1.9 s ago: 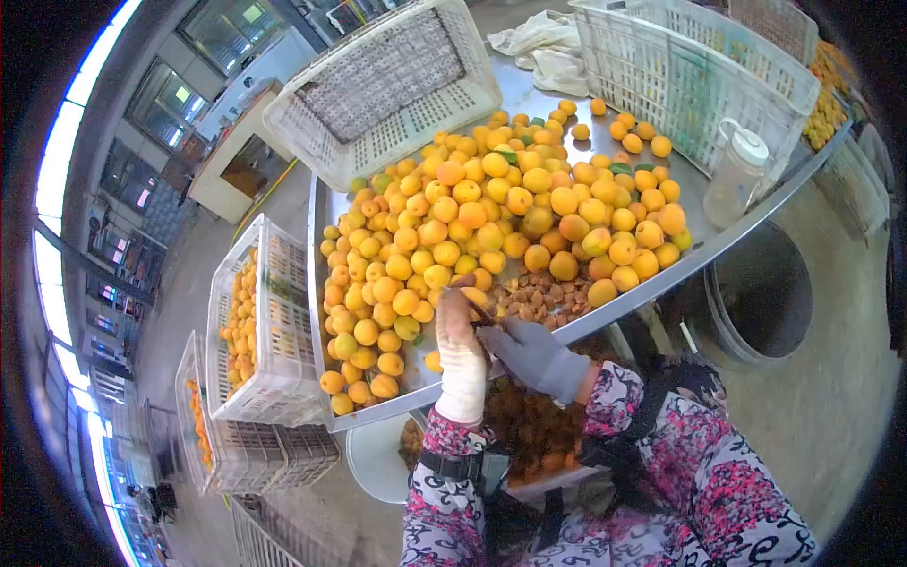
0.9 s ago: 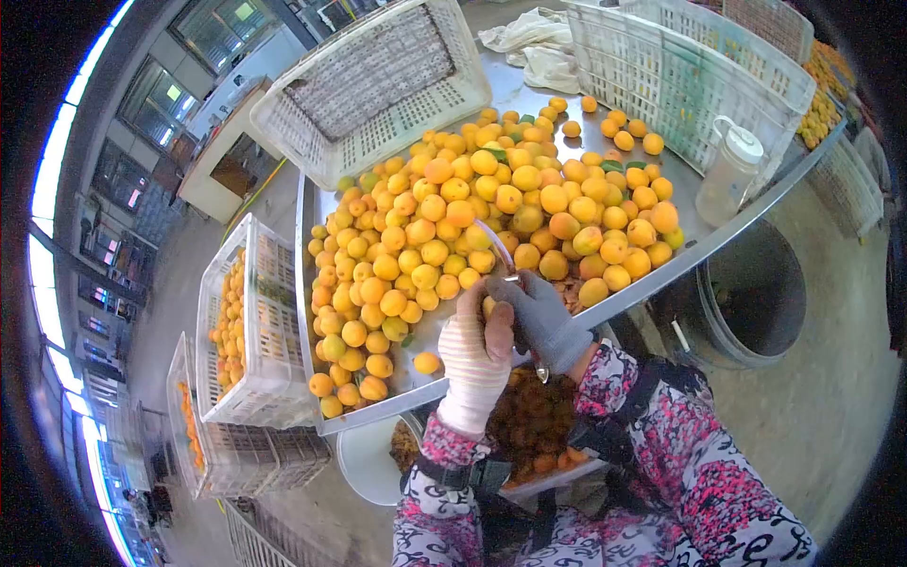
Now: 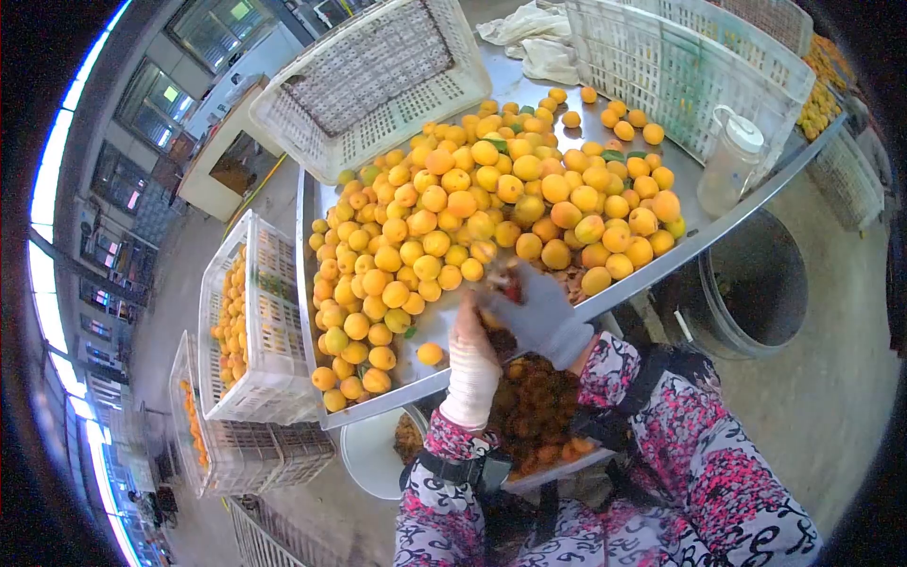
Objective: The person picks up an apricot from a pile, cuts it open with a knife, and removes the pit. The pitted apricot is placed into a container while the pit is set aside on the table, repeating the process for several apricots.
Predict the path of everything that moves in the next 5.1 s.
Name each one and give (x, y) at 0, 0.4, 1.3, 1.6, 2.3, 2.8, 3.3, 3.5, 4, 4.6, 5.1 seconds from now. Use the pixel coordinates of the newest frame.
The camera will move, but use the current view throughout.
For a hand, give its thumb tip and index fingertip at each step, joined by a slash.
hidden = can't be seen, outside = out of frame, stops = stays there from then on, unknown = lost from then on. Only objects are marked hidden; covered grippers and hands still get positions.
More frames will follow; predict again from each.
curved knife with red handle: (502, 278) (513, 275) (567, 236) (568, 235) (587, 215) (595, 213) (514, 253) (473, 307) (492, 289) (496, 284) (513, 263)
apricot: (486, 312) (463, 311) (514, 320) (515, 322) (514, 322) (511, 318) (479, 308) (469, 311) (433, 303) (475, 343) (515, 381)
left hand: (458, 299)/(480, 284) (434, 297)/(466, 288) (484, 301)/(513, 297) (490, 304)/(519, 294) (493, 291)/(521, 306) (489, 294)/(517, 297) (456, 288)/(490, 288) (456, 293)/(482, 281) (406, 295)/(439, 276) (461, 301)/(460, 279) (519, 382)/(523, 351)
right hand: (492, 294)/(509, 280) (484, 303)/(495, 287) (518, 234)/(519, 244) (513, 242)/(513, 253) (541, 215)/(543, 251) (567, 201)/(567, 251) (493, 263)/(500, 271) (473, 314)/(481, 294) (480, 310)/(491, 287) (479, 309)/(487, 312) (495, 283)/(514, 279)

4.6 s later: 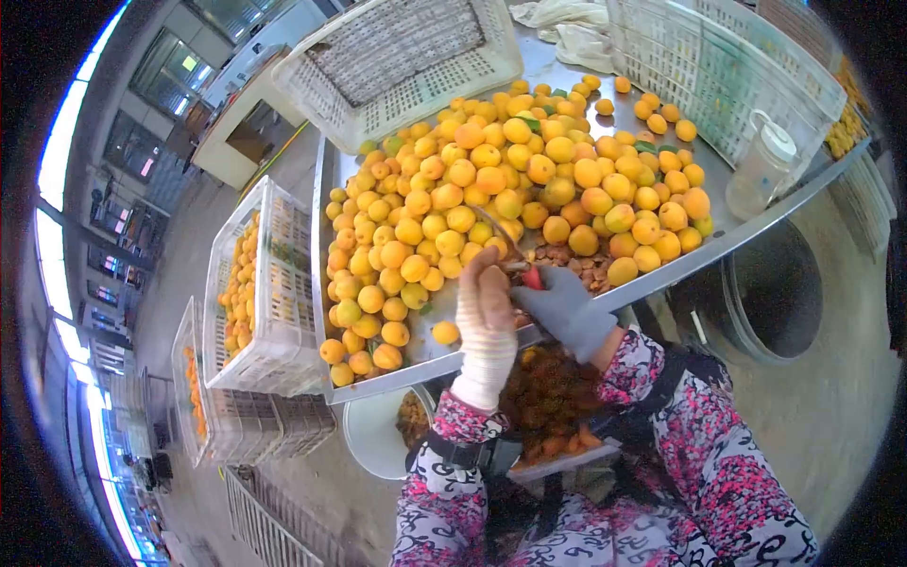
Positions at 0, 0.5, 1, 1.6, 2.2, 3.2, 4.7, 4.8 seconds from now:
curved knife with red handle: (524, 265) (544, 245) (534, 248) (535, 255) (544, 238) (517, 296) (528, 281) (524, 281)
apricot: (499, 325) (538, 367) hidden hidden hidden hidden hidden hidden
apricot: hidden hidden hidden (414, 266) (521, 271) (481, 273) (488, 267) (492, 262)
left hand: (489, 279)/(489, 257) (543, 369)/(549, 337) (425, 281)/(394, 248) (427, 275)/(400, 255) (514, 290)/(495, 252) (469, 278)/(486, 251) (501, 279)/(500, 251) (495, 271)/(508, 258)
right hand: (505, 289)/(512, 294) (525, 264)/(543, 261) (526, 267)/(542, 275) (522, 275)/(544, 280) (538, 246)/(532, 262) (508, 315)/(521, 309) (517, 294)/(525, 298) (513, 295)/(518, 298)

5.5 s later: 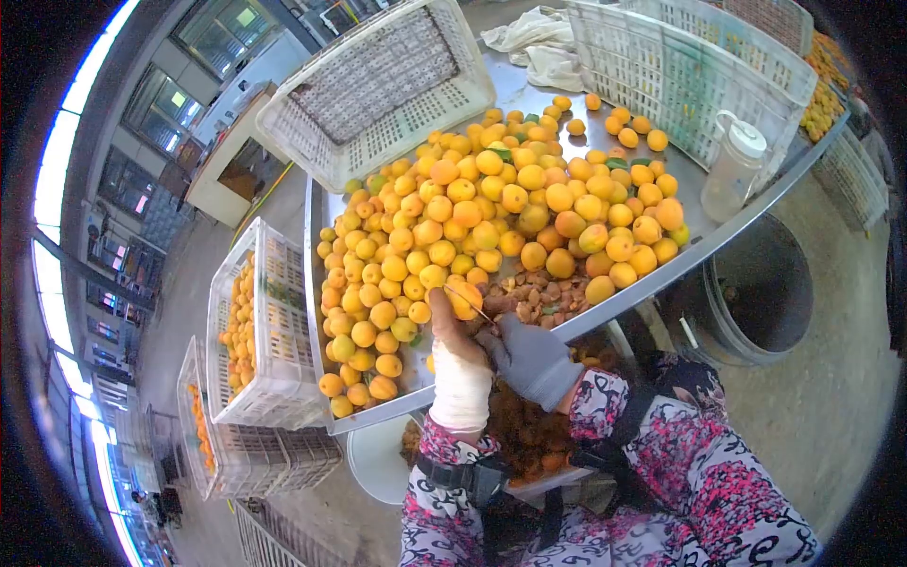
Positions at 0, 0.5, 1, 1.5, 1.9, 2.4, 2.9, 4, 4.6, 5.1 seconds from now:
curved knife with red handle: (489, 320) (488, 324) (514, 280) (520, 280) (490, 342) (591, 222) (580, 251) (494, 318) (528, 255) (520, 278)
apricot: (462, 299) (452, 302) (499, 317) (499, 313) (457, 310) (505, 323) (527, 331) (490, 319) (549, 375) hidden
left hand: (433, 294)/(483, 287) (428, 297)/(460, 285) (515, 326)/(496, 287) (487, 303)/(493, 280) (427, 301)/(470, 290) (473, 298)/(521, 299) (504, 305)/(525, 304) (474, 297)/(495, 289) (525, 368)/(514, 330) (485, 345)/(472, 335)
right hand: (482, 336)/(503, 331) (480, 337)/(492, 339) (496, 296)/(503, 300) (491, 302)/(505, 290) (483, 373)/(498, 347) (553, 220)/(557, 257) (535, 236)/(539, 255) (493, 328)/(502, 307) (509, 276)/(526, 260) (503, 297)/(515, 289)

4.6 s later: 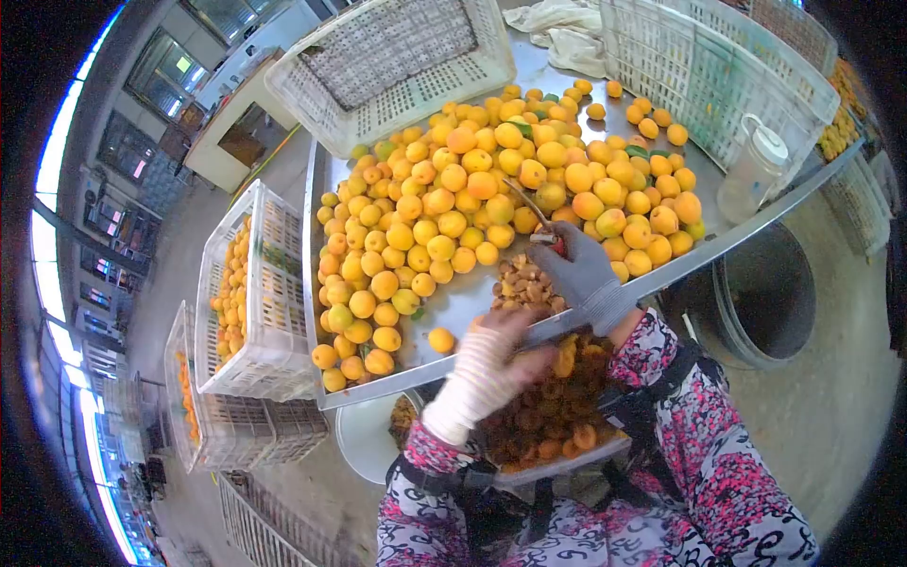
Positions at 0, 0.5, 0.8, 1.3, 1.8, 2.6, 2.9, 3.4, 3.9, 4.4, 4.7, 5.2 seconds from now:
curved knife with red handle: (550, 231) (541, 254) (540, 256) (552, 240) (513, 283) (510, 288) (512, 290) (512, 289) (515, 296) (514, 292) (507, 299) (529, 277)
apricot: hidden (485, 320) (500, 285) (499, 288) (474, 274) (473, 271) (483, 263) (480, 269) (490, 273) (499, 273) (496, 278) (475, 282)
left hand: (540, 350)/(530, 308) (494, 322)/(480, 312) (486, 299)/(494, 262) (477, 288)/(501, 267) (438, 275)/(477, 256) (494, 293)/(485, 263) (465, 265)/(497, 256) (464, 272)/(477, 256) (460, 268)/(501, 265) (477, 265)/(504, 258) (475, 270)/(494, 264) (485, 286)/(476, 267)
right hand: (529, 251)/(545, 237) (523, 272)/(533, 265) (522, 276)/(524, 277) (536, 251)/(528, 267) (505, 300)/(510, 289) (501, 306)/(507, 295) (501, 301)/(506, 297) (500, 302)/(503, 279) (505, 311)/(514, 289) (505, 307)/(514, 289) (498, 310)/(503, 290) (510, 298)/(516, 299)

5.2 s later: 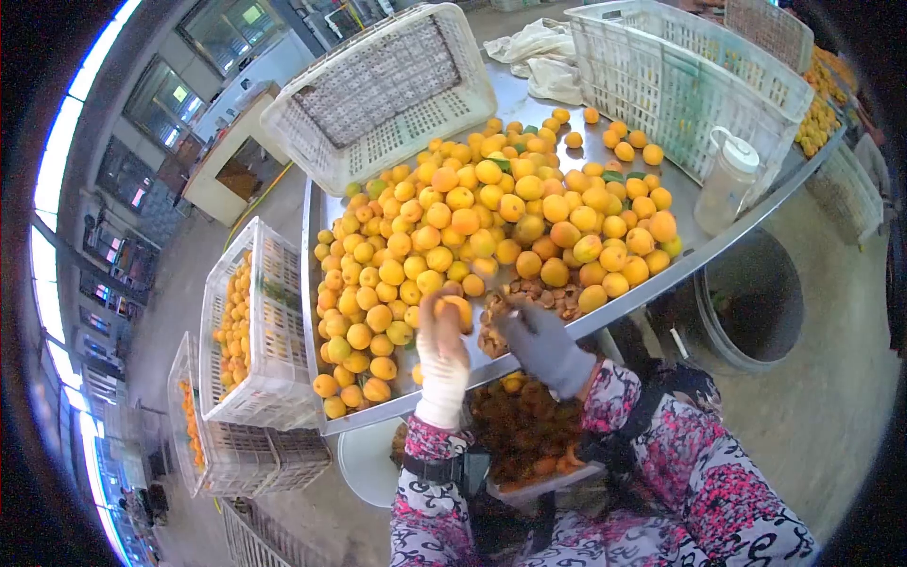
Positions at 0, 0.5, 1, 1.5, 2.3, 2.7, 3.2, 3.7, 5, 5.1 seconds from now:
curved knife with red handle: (507, 306) (521, 288) (531, 268) (519, 302) (585, 238) (537, 258) (508, 295) (512, 278) (511, 290) (508, 291)
apricot: (455, 313) (501, 317) (485, 326) (464, 328) (516, 335) (505, 320) (493, 320) hidden hidden hidden
apricot: (418, 374) (418, 374) (418, 374) (418, 374) (418, 374) (418, 374) (418, 374) (425, 375) (469, 308) (471, 311)
left hand: (466, 316)/(457, 299) (510, 321)/(507, 301) (448, 308)/(502, 306) (430, 314)/(472, 310) (496, 314)/(526, 326) (477, 310)/(507, 308) (489, 321)/(498, 309) (422, 361)/(402, 356) (465, 312)/(472, 291) (483, 321)/(468, 289)
right hand: (490, 326)/(498, 326) (504, 304)/(516, 300) (518, 272)/(507, 285) (495, 316)/(504, 307) (551, 233)/(551, 264) (493, 282)/(505, 280) (507, 306)/(508, 286) (496, 296)/(511, 283) (488, 312)/(495, 313) (489, 307)/(493, 308)

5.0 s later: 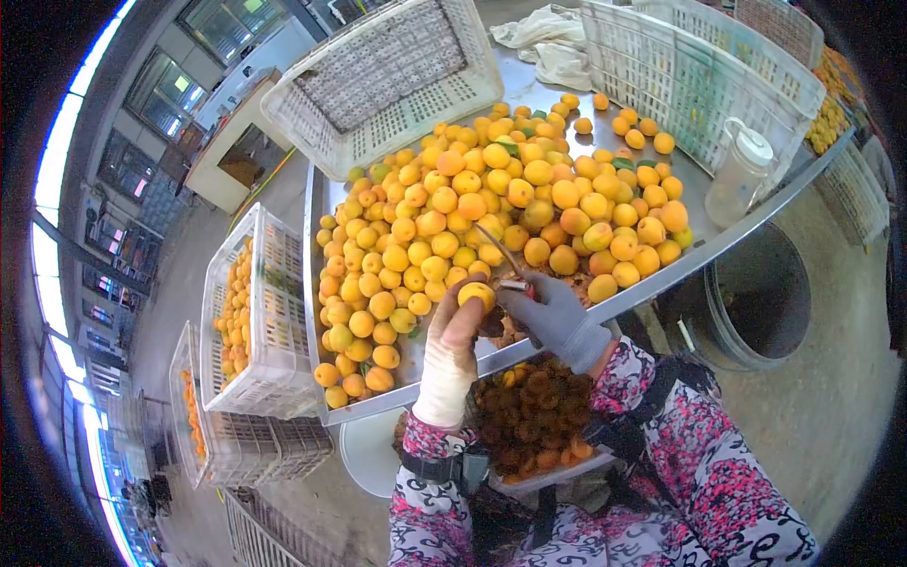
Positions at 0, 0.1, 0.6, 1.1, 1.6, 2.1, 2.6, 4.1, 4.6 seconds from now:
curved knife with red handle: (520, 278) (517, 279) (503, 308) (501, 316) (497, 305) (501, 307) (491, 320) (505, 314) (495, 319)
apricot: (476, 296) (479, 299) (457, 302) (456, 305) (465, 290) (460, 290) (462, 300) (485, 329) (441, 330)
left hand: (472, 301)/(480, 279) (491, 310)/(475, 277) (474, 317)/(455, 276) (472, 317)/(463, 283) (461, 296)/(472, 272) (461, 295)/(460, 272) (438, 289)/(473, 281) (490, 344)/(503, 326) (429, 317)/(454, 309)
right hand: (496, 301)/(503, 302) (498, 296)/(501, 296) (493, 326)/(500, 309) (497, 332)/(505, 324) (489, 319)/(495, 303) (492, 319)/(500, 309) (484, 335)/(505, 325) (503, 339)/(510, 323) (484, 348)/(491, 328)

